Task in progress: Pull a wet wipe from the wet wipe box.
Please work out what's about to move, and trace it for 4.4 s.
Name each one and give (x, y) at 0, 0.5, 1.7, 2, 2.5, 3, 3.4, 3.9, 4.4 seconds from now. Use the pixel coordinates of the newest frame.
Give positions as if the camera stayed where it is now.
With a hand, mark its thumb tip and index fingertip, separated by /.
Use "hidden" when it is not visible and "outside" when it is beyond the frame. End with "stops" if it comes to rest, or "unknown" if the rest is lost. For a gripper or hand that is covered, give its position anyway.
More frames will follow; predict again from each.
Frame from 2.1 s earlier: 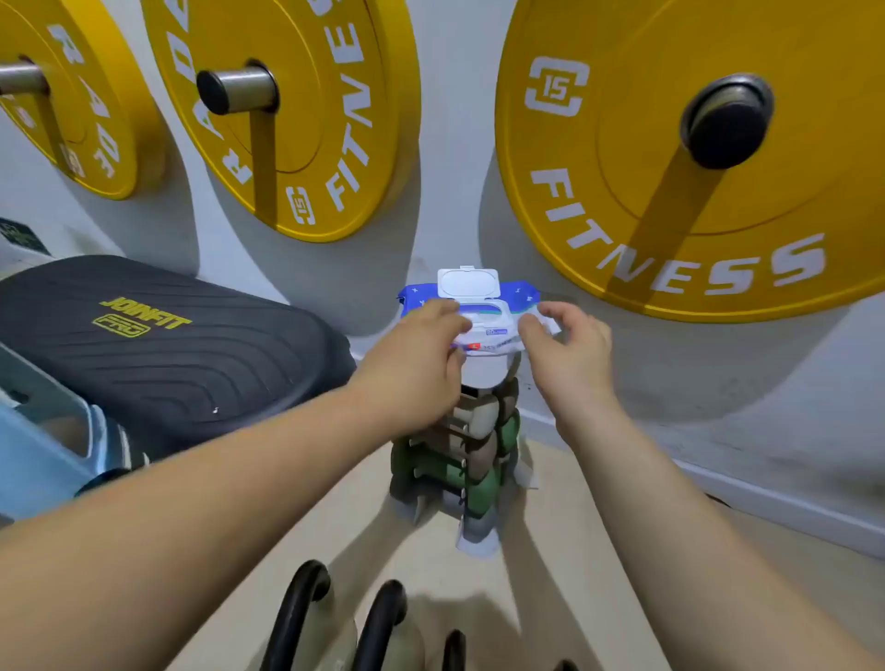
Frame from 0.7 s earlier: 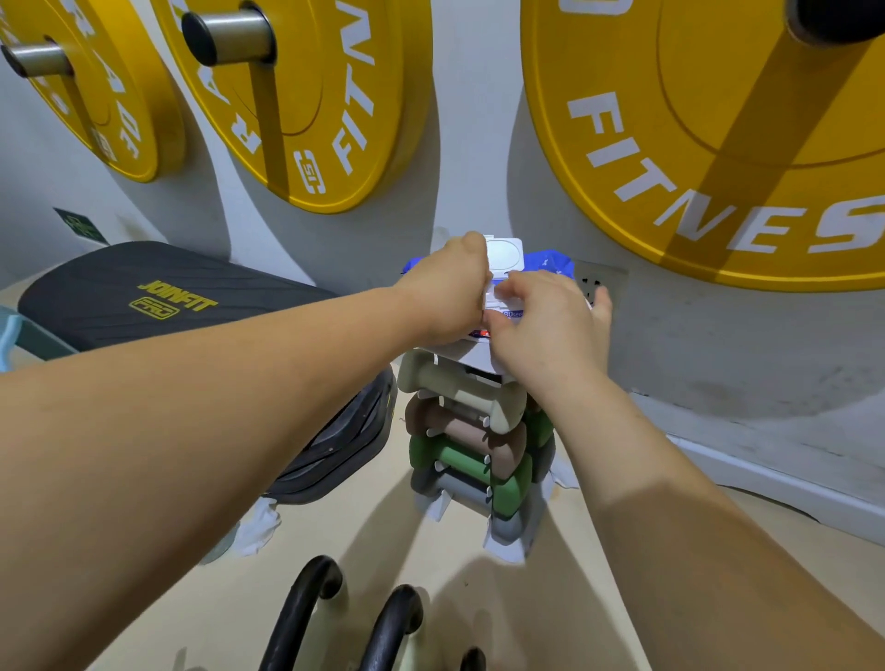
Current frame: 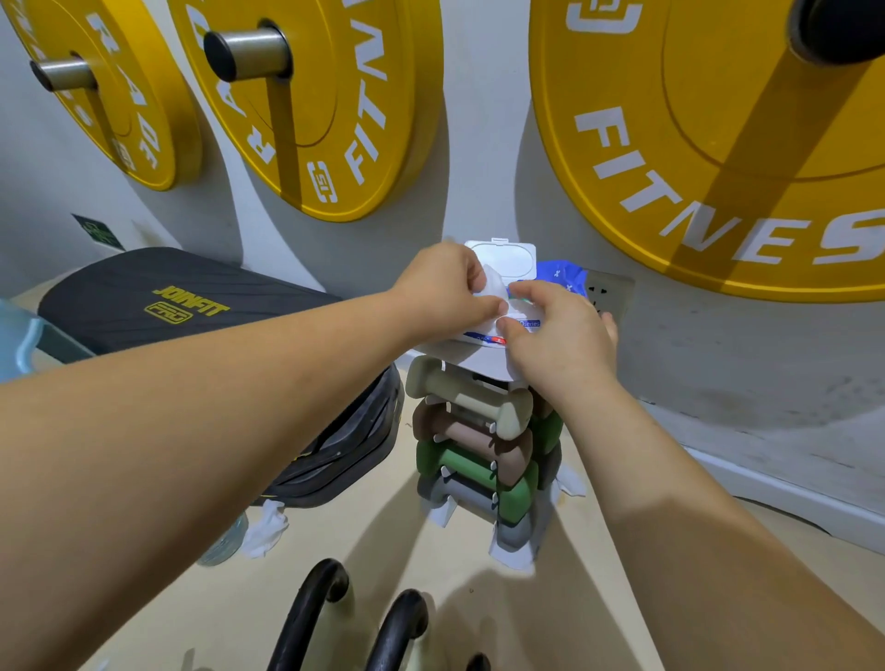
white wet wipe: (489, 288) (490, 294) (501, 288) (494, 286) (492, 286) (505, 288) (485, 265) (483, 247) (465, 250)
blue and white wet wipe pack: (509, 304) (507, 305) (496, 327) (492, 328) (487, 328) (494, 329) (484, 327) (467, 319) (469, 318)
left hand: (500, 297)/(473, 296) (474, 284)/(483, 278) (482, 280)/(474, 274) (467, 271)/(478, 272) (472, 246)/(477, 261) (487, 288)/(486, 295) (473, 216)/(481, 224) (467, 197)/(473, 208) (427, 161)/(442, 183)
right hand: (509, 311)/(516, 284) (512, 311)/(517, 282) (540, 283)/(536, 302) (525, 281)/(523, 271) (535, 283)/(526, 312) (547, 280)/(532, 309) (510, 275)/(514, 261) (479, 283)/(481, 275) (488, 298)/(504, 278)

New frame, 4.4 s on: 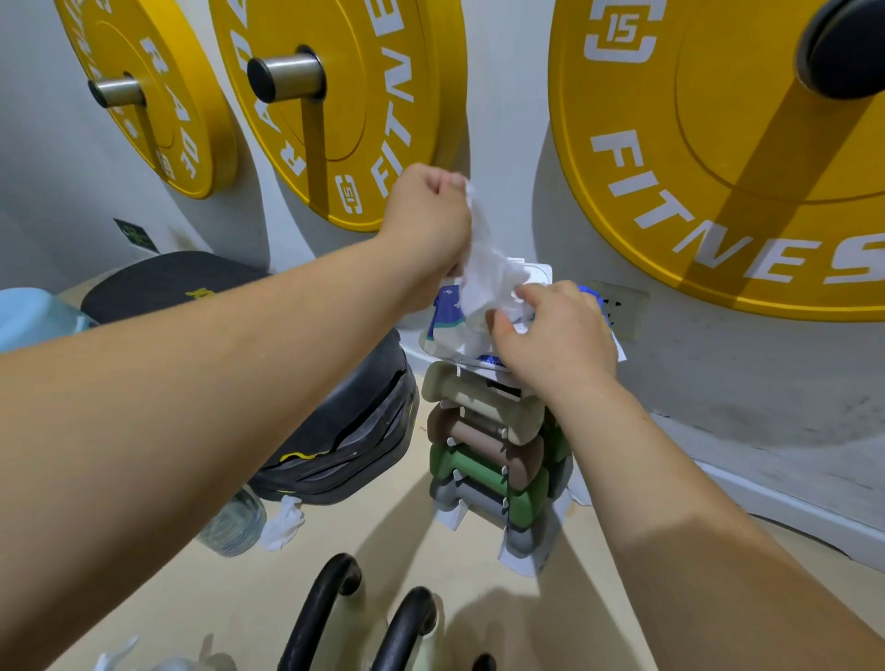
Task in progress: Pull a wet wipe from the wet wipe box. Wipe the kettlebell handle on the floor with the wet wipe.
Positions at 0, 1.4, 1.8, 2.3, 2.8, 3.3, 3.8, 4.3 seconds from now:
white wet wipe: (483, 263) (390, 575) (398, 556) (246, 591) (294, 547) (310, 667) (306, 647) (302, 628)
blue and white wet wipe pack: (484, 327) (519, 331) (519, 331) (519, 331) hidden hidden hidden hidden
left hand: (449, 179)/(463, 199) (407, 586)/(413, 574) (375, 514)/(424, 543) (248, 543)/(249, 584) (294, 565)/(311, 573) outside/(300, 634) outside/(316, 596) (307, 632)/(306, 594)
right hand: (503, 308)/(519, 289) (399, 456)/(386, 490) (416, 490)/(436, 520) (333, 555)/(355, 559) (357, 570)/(332, 554) (360, 576)/(327, 550) (336, 643)/(342, 658) (326, 567)/(349, 574)

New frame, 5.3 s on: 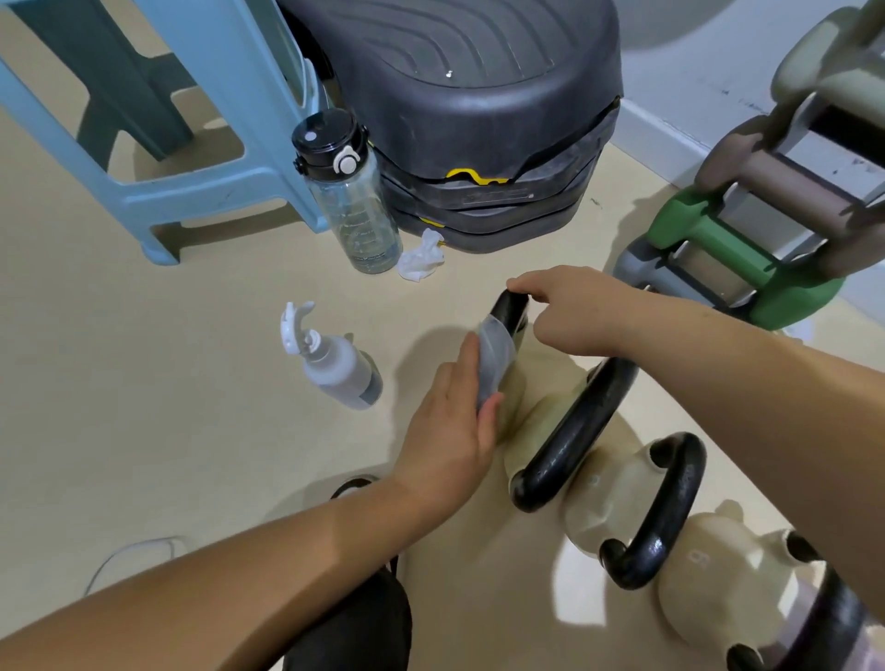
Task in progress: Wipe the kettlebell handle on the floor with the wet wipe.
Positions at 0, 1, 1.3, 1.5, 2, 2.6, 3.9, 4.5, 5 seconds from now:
white wet wipe: (492, 356) (494, 351) (506, 353) (466, 412) hidden hidden hidden hidden (480, 382)
left hand: (495, 398)/(471, 336) (497, 356)/(472, 324) (498, 366)/(475, 312) (464, 413)/(440, 345) (515, 333)/(516, 260) (510, 325)/(507, 254) (517, 330)/(520, 276) (513, 322)/(516, 298) (444, 419)/(484, 353)
right hand: (555, 314)/(516, 295) (516, 324)/(499, 278) (519, 334)/(508, 290) (513, 344)/(508, 289) (556, 317)/(534, 329) (550, 314)/(529, 327) (585, 306)/(576, 300) (534, 276)/(526, 310) (531, 292)/(540, 318)

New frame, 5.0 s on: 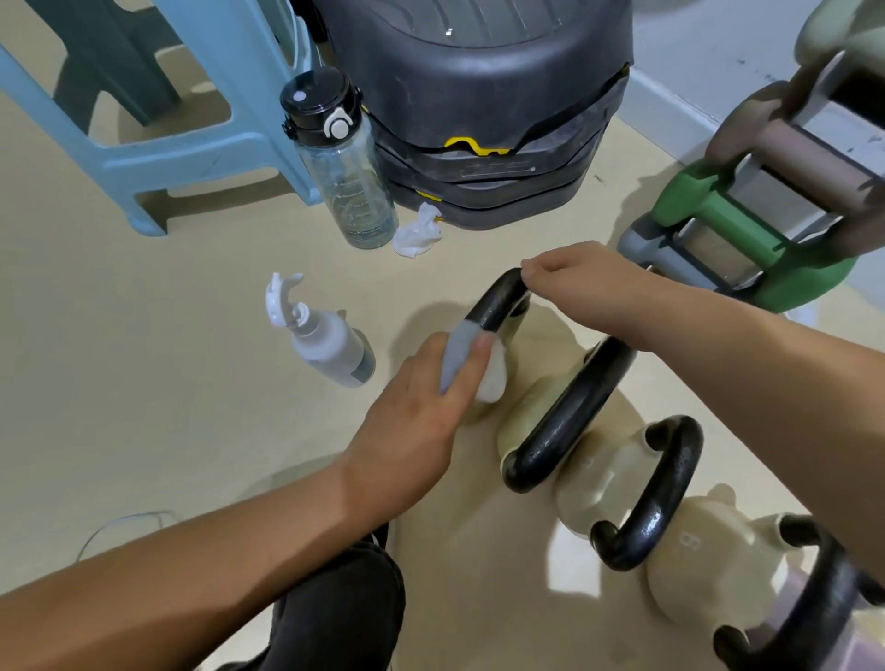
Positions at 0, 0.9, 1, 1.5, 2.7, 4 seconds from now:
white wet wipe: (473, 360) (445, 369) (450, 364) (479, 352) (520, 304) (457, 386)
left hand: (436, 397)/(478, 329) (446, 397)/(476, 346) (455, 399)/(472, 340) (483, 334)/(486, 332) (492, 317)/(499, 247) (467, 366)/(477, 343)
right hand: (529, 267)/(537, 295) (522, 273)/(536, 305) (512, 275)/(548, 304) (473, 282)/(538, 304) (521, 246)/(538, 285) (467, 301)/(517, 302)

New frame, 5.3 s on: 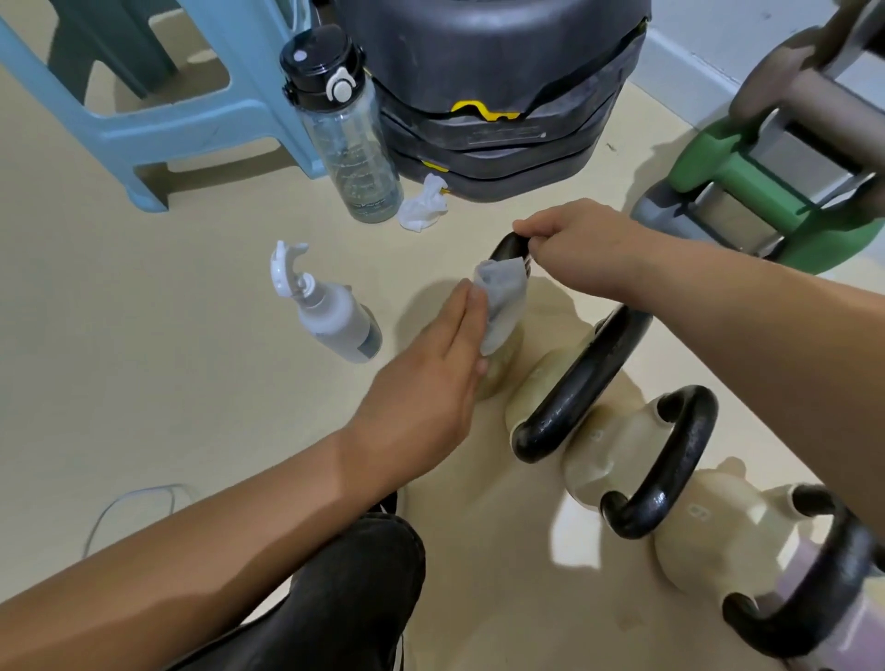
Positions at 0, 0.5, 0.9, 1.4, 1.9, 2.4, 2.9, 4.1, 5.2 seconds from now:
white wet wipe: (499, 297) (508, 247) (490, 253) (469, 260) (484, 290) (501, 322) (447, 291) (509, 295) (549, 370)
left hand: (480, 353)/(474, 285) (503, 320)/(509, 277) (418, 333)/(450, 292) (405, 353)/(437, 312) (398, 358)/(429, 314) (400, 351)/(425, 316) (426, 300)/(444, 281) (502, 234)/(514, 281) (547, 346)/(536, 348)
right hand: (544, 239)/(521, 234) (567, 211)/(554, 220) unknown

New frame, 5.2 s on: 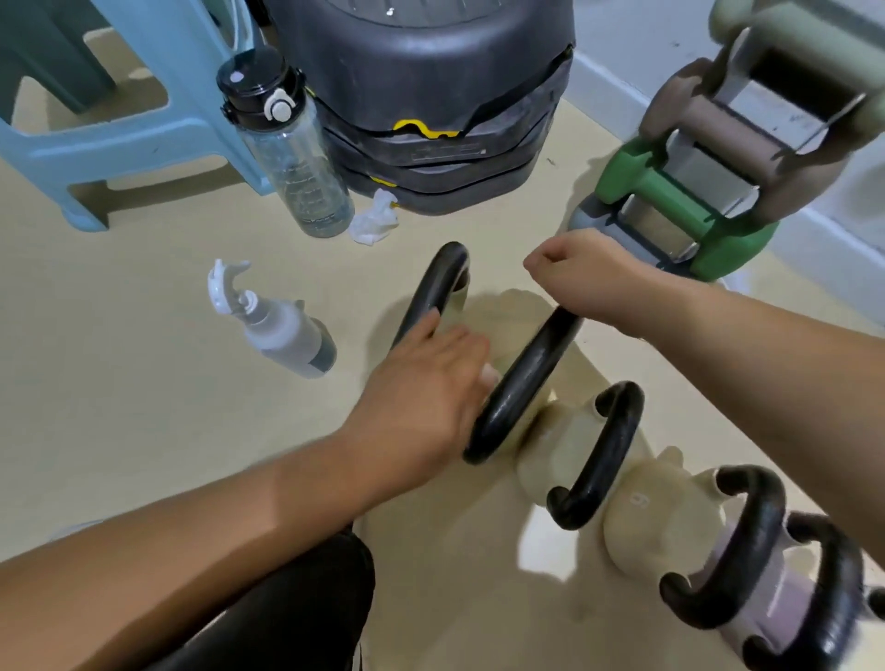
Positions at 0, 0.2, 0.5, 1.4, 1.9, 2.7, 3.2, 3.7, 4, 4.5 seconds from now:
white wet wipe: (488, 375) (572, 338) (555, 383) (555, 375) (520, 424) (528, 392) (574, 357) (501, 410) hidden hidden
left hand: (484, 352)/(476, 354) (570, 362)/(554, 333) (542, 379)/(538, 327) (562, 342)/(549, 322) (501, 443)/(491, 369) (525, 429)/(508, 360) (577, 324)/(578, 346) (514, 459)/(517, 372) unknown
right hand: (545, 262)/(553, 287) (571, 298)/(564, 318) (566, 310)/(571, 310) (560, 305)/(546, 320) (564, 308)/(543, 308) (563, 304)/(538, 312) (579, 291)/(545, 311) (549, 301)/(538, 307) (543, 296)/(535, 313) (615, 267)/(595, 304)

